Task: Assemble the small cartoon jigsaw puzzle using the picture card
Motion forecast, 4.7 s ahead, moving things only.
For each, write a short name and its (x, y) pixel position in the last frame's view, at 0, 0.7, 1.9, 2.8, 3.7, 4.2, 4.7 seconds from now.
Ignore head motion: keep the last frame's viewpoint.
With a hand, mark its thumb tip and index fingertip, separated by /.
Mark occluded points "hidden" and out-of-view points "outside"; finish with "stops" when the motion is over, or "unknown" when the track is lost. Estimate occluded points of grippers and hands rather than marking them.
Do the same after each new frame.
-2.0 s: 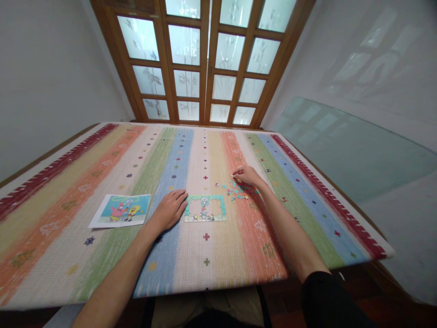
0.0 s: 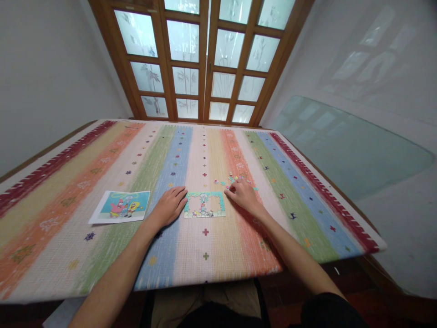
small jigsaw piece: (225, 190) (226, 190) (208, 203) (207, 206) stops
right hand: (226, 190)/(230, 194) (227, 192)/(229, 192) (210, 206)/(205, 202) (209, 205)/(207, 205) (207, 226)/(206, 217) (209, 228)/(208, 219) (222, 213)/(219, 209)

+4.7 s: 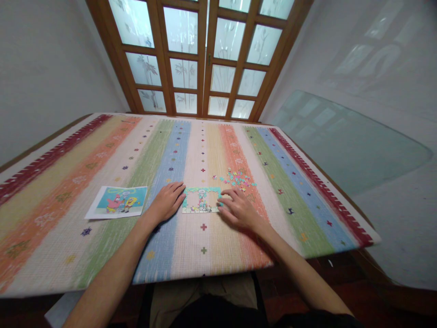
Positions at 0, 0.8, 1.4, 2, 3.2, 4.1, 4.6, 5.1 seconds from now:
right hand: (220, 209)/(217, 205) (218, 211)/(218, 202) (219, 211)/(219, 208) (219, 210)/(219, 209) (239, 195)/(238, 196) (245, 191)/(242, 189) stops

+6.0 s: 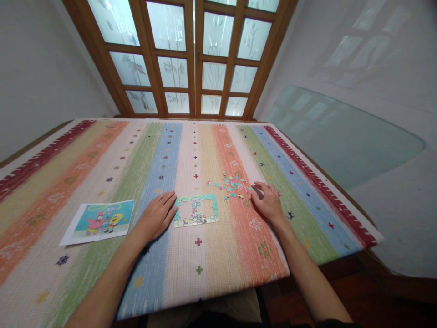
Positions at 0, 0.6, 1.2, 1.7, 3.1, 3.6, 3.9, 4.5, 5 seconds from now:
small turquoise jigsaw piece: hidden hidden hidden hidden (223, 178) (218, 182) (205, 196) (195, 201) (195, 201)
right hand: (254, 192)/(253, 185) (253, 192)/(251, 186) (253, 193)/(249, 189) (250, 190)/(246, 190) (225, 177)/(226, 179) (218, 180)/(216, 181) (208, 199)/(203, 200) (200, 205)/(194, 206) (200, 203)/(194, 205)

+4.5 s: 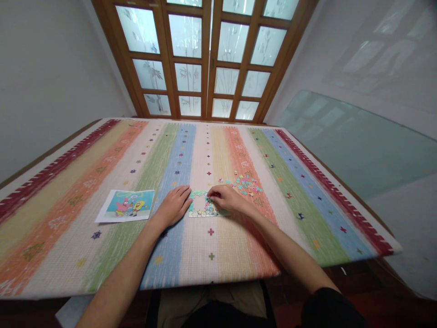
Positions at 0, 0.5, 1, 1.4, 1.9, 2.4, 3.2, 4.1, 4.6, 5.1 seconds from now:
right hand: (212, 199)/(207, 200) (212, 198)/(206, 199) (211, 198)/(206, 199) (210, 198)/(207, 200) (212, 205)/(212, 206) (211, 212)/(209, 208) (213, 212)/(212, 207) (234, 206)/(236, 204) (243, 205)/(246, 211) (242, 193)/(241, 195)

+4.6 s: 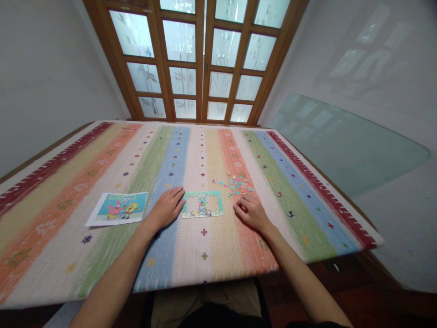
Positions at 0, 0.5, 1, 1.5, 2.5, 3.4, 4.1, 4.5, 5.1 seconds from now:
small yellow jigsaw piece: hidden hidden (231, 172) (226, 178) (214, 194) (208, 200) stops
right hand: (236, 204)/(239, 211) (235, 193)/(234, 195) (230, 175)/(229, 175) unknown

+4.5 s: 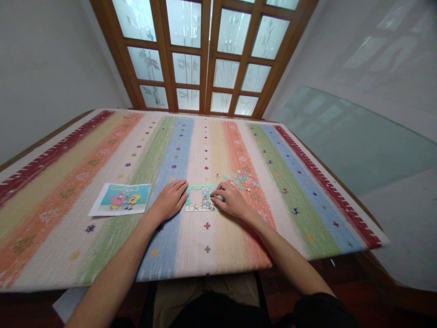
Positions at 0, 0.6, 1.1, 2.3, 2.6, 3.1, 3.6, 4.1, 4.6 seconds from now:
small multicolored jigsaw piece: hidden hidden hidden hidden hidden (247, 188) (248, 188) (247, 189) (233, 195)
right hand: (213, 197)/(211, 199) (216, 197)/(211, 198) (215, 200)/(210, 201) (231, 203)/(226, 202) (231, 203)/(226, 202) (250, 188)/(247, 189) (252, 188)/(249, 187) (249, 192)/(248, 191) (235, 195)/(236, 198)

